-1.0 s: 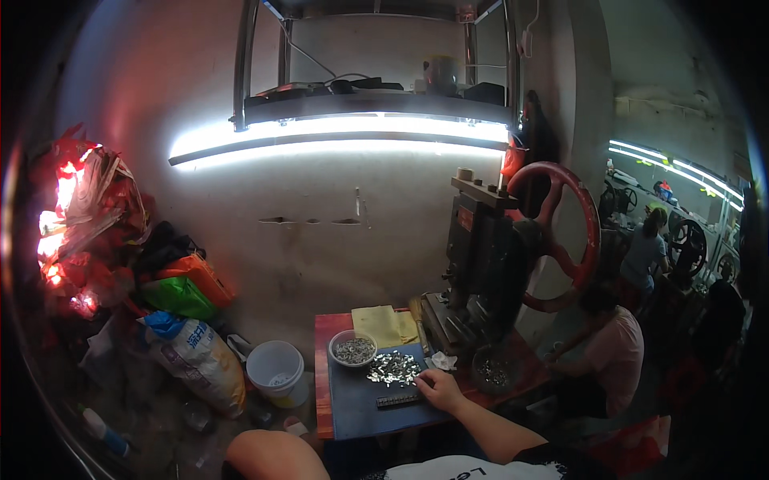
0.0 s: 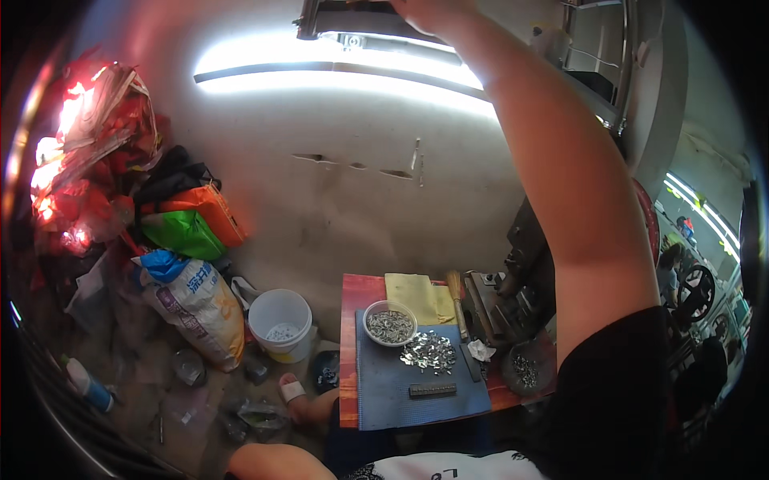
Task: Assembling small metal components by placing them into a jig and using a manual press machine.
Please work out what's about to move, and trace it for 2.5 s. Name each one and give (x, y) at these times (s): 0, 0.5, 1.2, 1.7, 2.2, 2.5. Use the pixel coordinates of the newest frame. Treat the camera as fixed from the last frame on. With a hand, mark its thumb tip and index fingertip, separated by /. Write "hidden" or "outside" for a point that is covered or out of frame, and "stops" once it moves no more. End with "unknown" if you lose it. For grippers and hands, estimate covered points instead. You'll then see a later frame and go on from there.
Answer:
smartphone in a patterned case: hidden hidden hidden hidden (371, 3) outside
right hand: (395, 0)/outside (394, 1)/outside (474, 339)/(475, 331) (477, 362)/(476, 360) (454, 370)/(453, 366) (455, 372)/(453, 369)

